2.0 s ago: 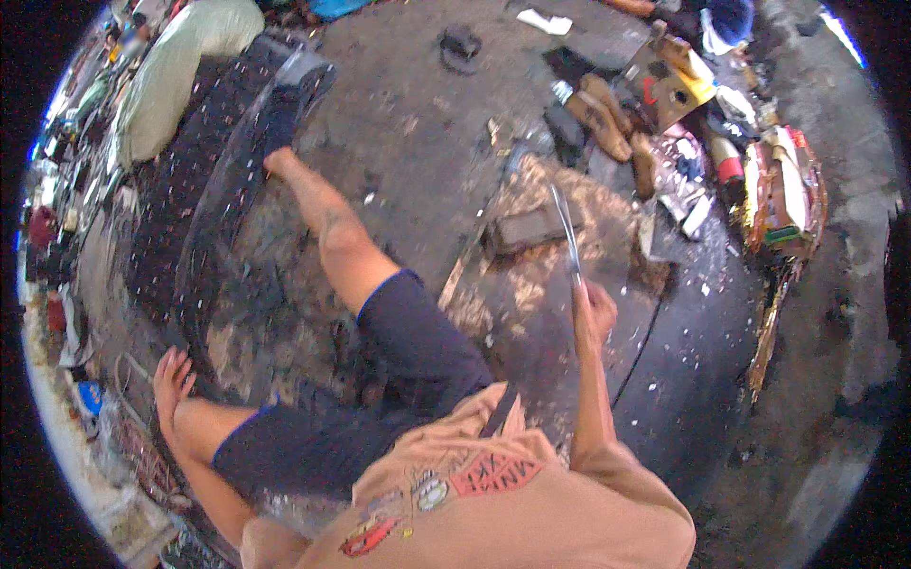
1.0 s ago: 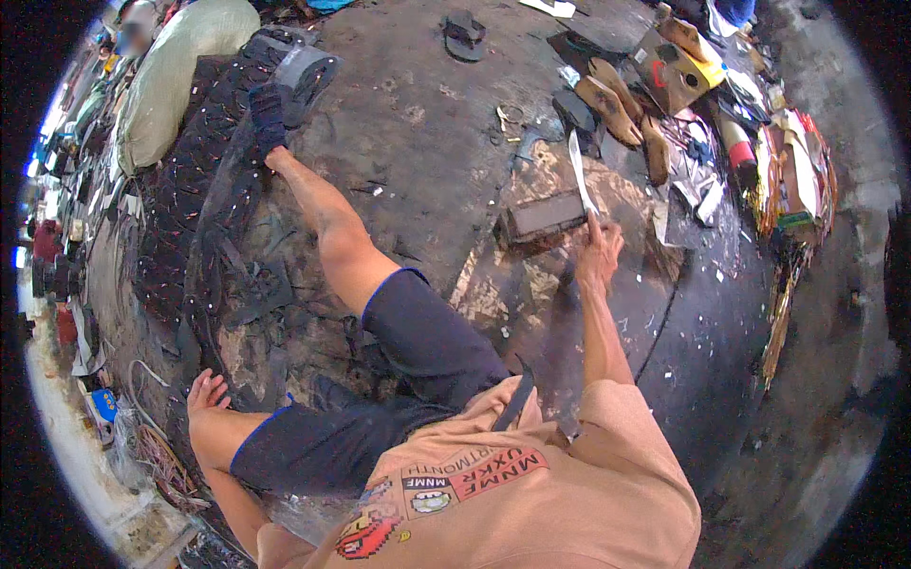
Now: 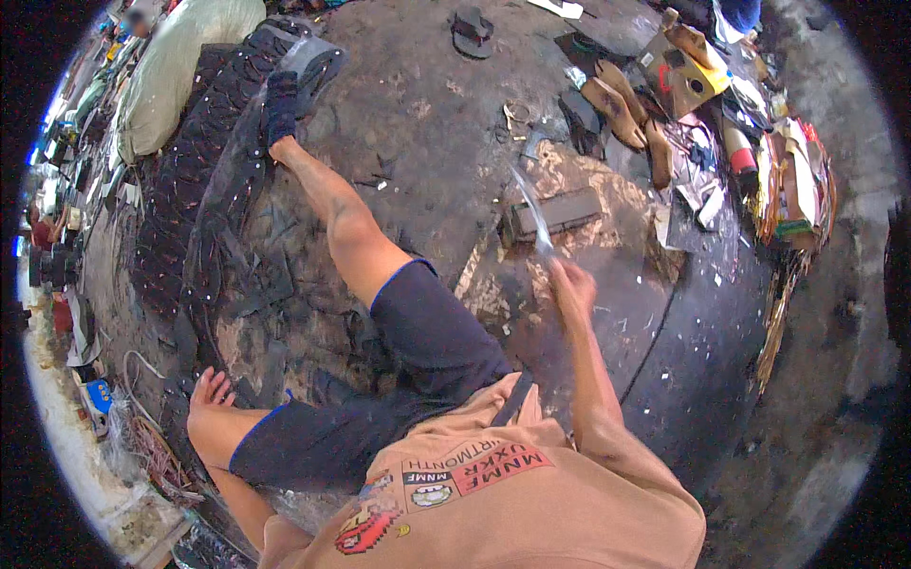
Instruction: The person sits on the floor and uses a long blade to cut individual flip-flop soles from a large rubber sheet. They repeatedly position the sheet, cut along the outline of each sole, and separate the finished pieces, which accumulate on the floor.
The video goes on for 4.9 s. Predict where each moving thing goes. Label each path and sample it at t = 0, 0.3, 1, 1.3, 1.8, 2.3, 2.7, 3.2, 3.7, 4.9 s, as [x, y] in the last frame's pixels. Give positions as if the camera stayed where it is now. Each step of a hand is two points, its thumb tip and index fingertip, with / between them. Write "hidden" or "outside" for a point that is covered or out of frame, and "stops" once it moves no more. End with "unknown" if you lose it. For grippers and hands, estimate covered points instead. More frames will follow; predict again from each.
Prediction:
long knife: [537, 223] [535, 208] [569, 214] [451, 198] [275, 190] [263, 118] [219, 74] outside [337, 60] [338, 252]
long rubber strip with flip-flops: [232, 192] [232, 192] [232, 192] [232, 192] [235, 209] [238, 225] [201, 213] [141, 107] [281, 174] [284, 193]
trimmed black flip-flop: hidden hidden [173, 362] [181, 344] [156, 365] [151, 416] hidden hidden hidden hidden
left hand: [197, 382]/[205, 373] [206, 376]/[214, 368] [202, 398]/[201, 395] [208, 359]/[187, 356] [173, 364]/[148, 372] [228, 377]/[234, 375] [213, 364]/[222, 355] [96, 440]/[98, 343] [293, 278]/[305, 272] [295, 289]/[319, 289]
right hand: [553, 264]/[554, 263] [559, 257]/[559, 258] [572, 267]/[578, 245] [570, 264]/[578, 244] [252, 175]/[260, 167] [250, 149]/[251, 138] [213, 115]/[214, 103] outside [319, 75]/[328, 73] [326, 254]/[346, 258]

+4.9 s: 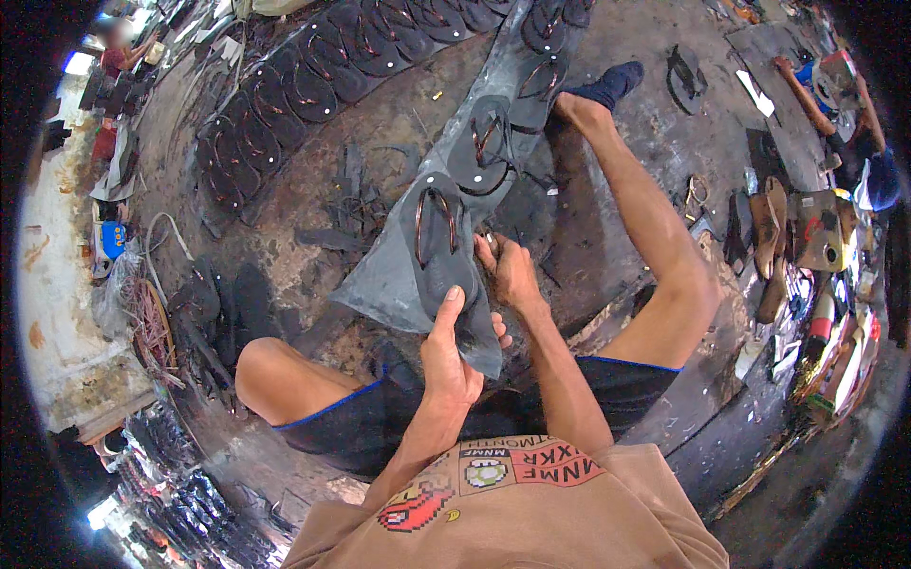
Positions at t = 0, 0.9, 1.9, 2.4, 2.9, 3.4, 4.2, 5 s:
long knife: [485, 242] hidden [475, 245] [393, 363] [450, 420] [478, 379] [351, 364] [307, 170]
long rubber strip with flip-flops: [481, 164] [515, 113] [495, 106] stops
black flip-flop with copper straps: hidden hidden [351, 477] [366, 467] [357, 455] [354, 454] [370, 451] [236, 355]
left hand: [452, 289]/[475, 297] [421, 427]/[412, 404] [329, 470]/[281, 406] [330, 461]/[317, 425] [323, 450]/[316, 414] [335, 457]/[321, 417] [348, 462]/[321, 417] [303, 403]/[282, 351]
right hand: [475, 240]/[487, 250] [437, 194]/[427, 212] [332, 432]/[346, 397] [502, 431]/[492, 408] [518, 471]/[523, 450] [479, 379]/[469, 371] [454, 419]/[468, 391] [399, 333]/[404, 336]

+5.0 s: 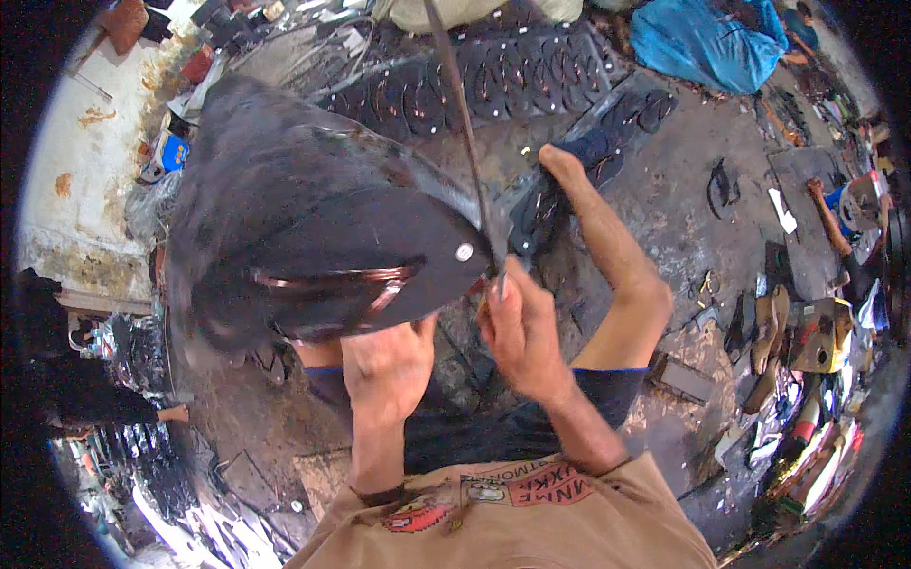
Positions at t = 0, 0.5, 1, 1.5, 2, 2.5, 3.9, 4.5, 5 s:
long knife: [470, 149] [502, 344] [474, 278] [486, 349] [453, 329] [418, 320] [432, 360] [370, 339] [382, 349]
black flip-flop with copper straps: [335, 259] [393, 271] [432, 328] [408, 319] [412, 336] [404, 340] [404, 426] [400, 406] [396, 401]
left hand: [378, 319]/[374, 274] [398, 273]/[397, 261] [449, 344]/[426, 319] [419, 320]/[415, 303] [427, 353]/[415, 329] [430, 369]/[413, 340] [374, 360]/[401, 357] [402, 368]/[407, 357] [398, 368]/[405, 364]
right hand: [492, 280]/[483, 294] [531, 421]/[535, 418] [508, 377]/[508, 360] [528, 431]/[534, 426] [516, 405]/[522, 395] [497, 377]/[506, 373] [514, 426]/[514, 409] [470, 365]/[487, 357] [482, 358]/[496, 354]

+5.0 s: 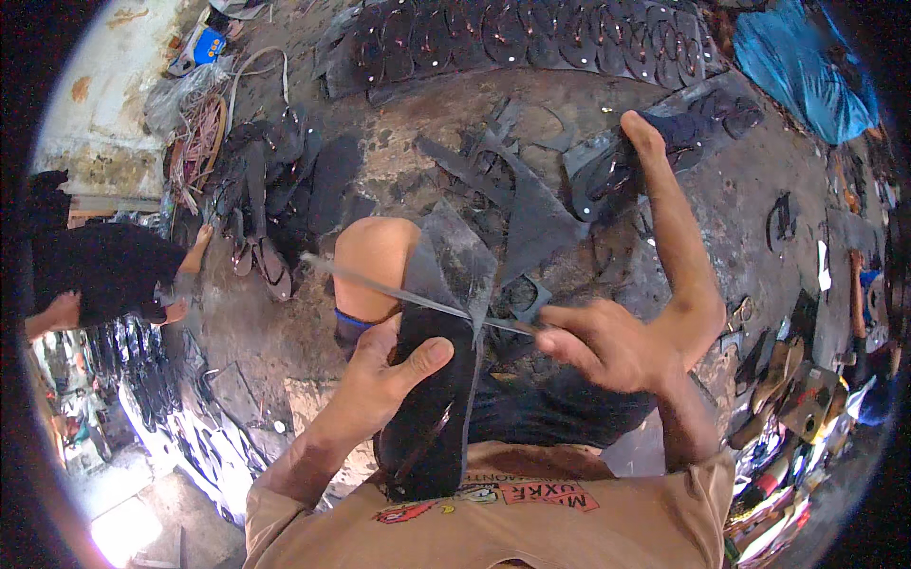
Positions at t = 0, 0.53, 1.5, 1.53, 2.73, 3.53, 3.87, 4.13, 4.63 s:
long knife: [424, 302] [568, 105] hidden hidden [410, 202] [812, 418] [775, 427] [748, 432] [704, 437]
long rubber strip with flip-flops: [658, 142] [658, 142] [658, 142] [658, 142] [658, 142] [658, 142] [669, 158] [673, 140] [591, 144]
black flip-flop with copper straps: [434, 373] [405, 226] [444, 301] [443, 305] [424, 268] hidden hidden hidden hidden
left hand: [449, 339]/[449, 326] [508, 246]/[500, 205] [469, 345]/[451, 300] [469, 350]/[451, 304] [413, 280]/[424, 272] [515, 209]/[518, 196] [592, 215]/[571, 212] [606, 184]/[578, 164] [399, 136]/[416, 140]
right hand: [542, 343]/[550, 335] [589, 258]/[560, 276] [541, 339]/[538, 322] [537, 318]/[531, 310] [472, 287]/[491, 275] [801, 412]/[784, 403] [704, 436]/[708, 436] [692, 418]/[695, 420] [744, 426]/[733, 414]

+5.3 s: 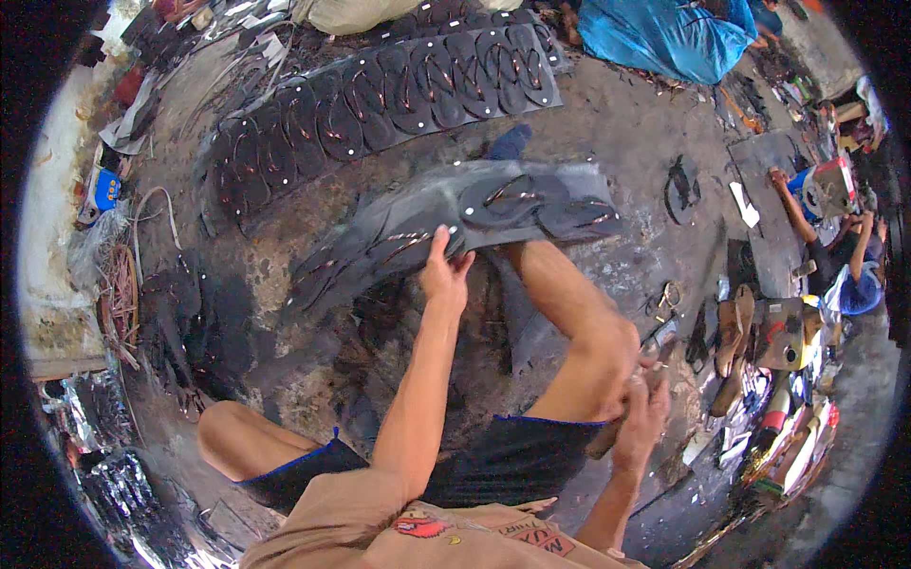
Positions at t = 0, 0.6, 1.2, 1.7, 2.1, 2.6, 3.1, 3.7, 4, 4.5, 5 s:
long knife: [641, 391] [429, 298] [560, 378] [640, 423] [633, 442] [646, 402] [685, 391] [600, 426] [621, 373] [627, 434] [602, 414]
long rubber strip with flip-flops: [455, 220] [420, 246] [494, 231] [505, 221] [427, 228] [374, 267] [386, 282] [397, 272] [399, 290] [396, 293] [380, 325]
left hand: [433, 229]/[439, 231] [374, 258]/[382, 266] [288, 281]/[308, 284] [413, 220]/[424, 221] [339, 259]/[352, 244] [344, 288]/[342, 271] [406, 336]/[415, 329] [437, 375]/[442, 366] [411, 352]/[421, 348] [392, 330]/[399, 328] [372, 357]/[381, 347]
right hand: [635, 377]/[644, 361] [447, 358]/[458, 369] [384, 248]/[393, 252] [648, 416]/[647, 407] [618, 462]/[612, 461] [629, 436]/[626, 434] [648, 432]/[669, 422] [588, 457]/[605, 446] [614, 421]/[613, 414] [618, 447]/[619, 445] [596, 457]/[611, 440]

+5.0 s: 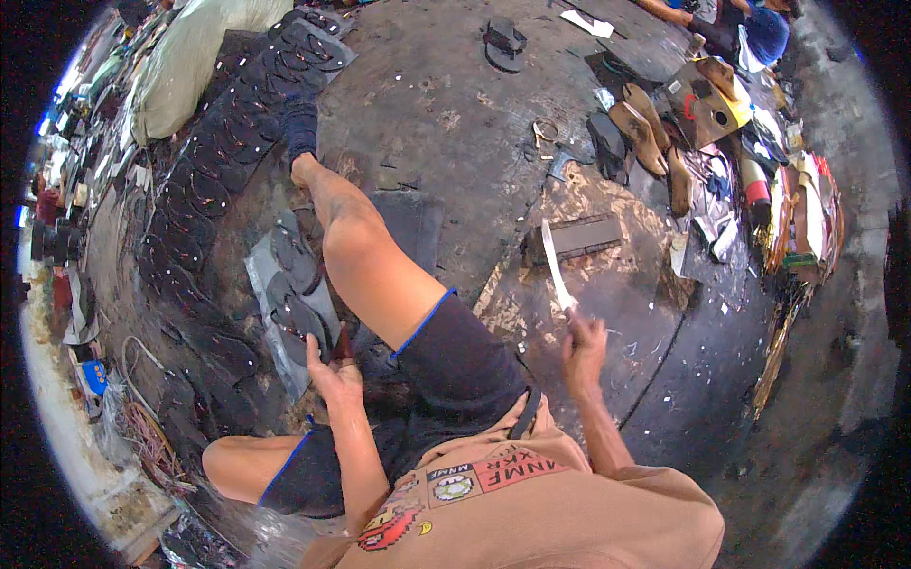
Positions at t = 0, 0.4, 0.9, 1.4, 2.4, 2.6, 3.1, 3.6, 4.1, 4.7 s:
long knife: [558, 277] [548, 277] [357, 308] [345, 287] [348, 296] [326, 274] [278, 223] [268, 146] [329, 314] [278, 375]
long rubber strip with flip-flops: [292, 299] [294, 291] [297, 281] [300, 275] [283, 278] [279, 271] [304, 252] [333, 232] [364, 213] [364, 213]
black flip-flop with copper straps: hidden hidden hidden hidden hidden hidden [267, 382] [270, 314] [257, 424] [274, 426]
left hand: [310, 332]/[321, 323] [310, 318]/[323, 318] [305, 308]/[335, 315] [312, 303]/[341, 311] [292, 311]/[312, 317] [290, 314]/[312, 325] [284, 465]/[320, 457] [283, 436]/[270, 403] [232, 411]/[234, 381] [264, 423]/[241, 392]
right hand: [581, 322]/[584, 298] [572, 323]/[580, 303] [412, 359]/[428, 354] [364, 306]/[390, 311] [326, 293]/[344, 289] [316, 283]/[330, 275] [295, 230]/[320, 229] [269, 277]/[289, 280] [332, 357]/[332, 336] [341, 364]/[360, 350]

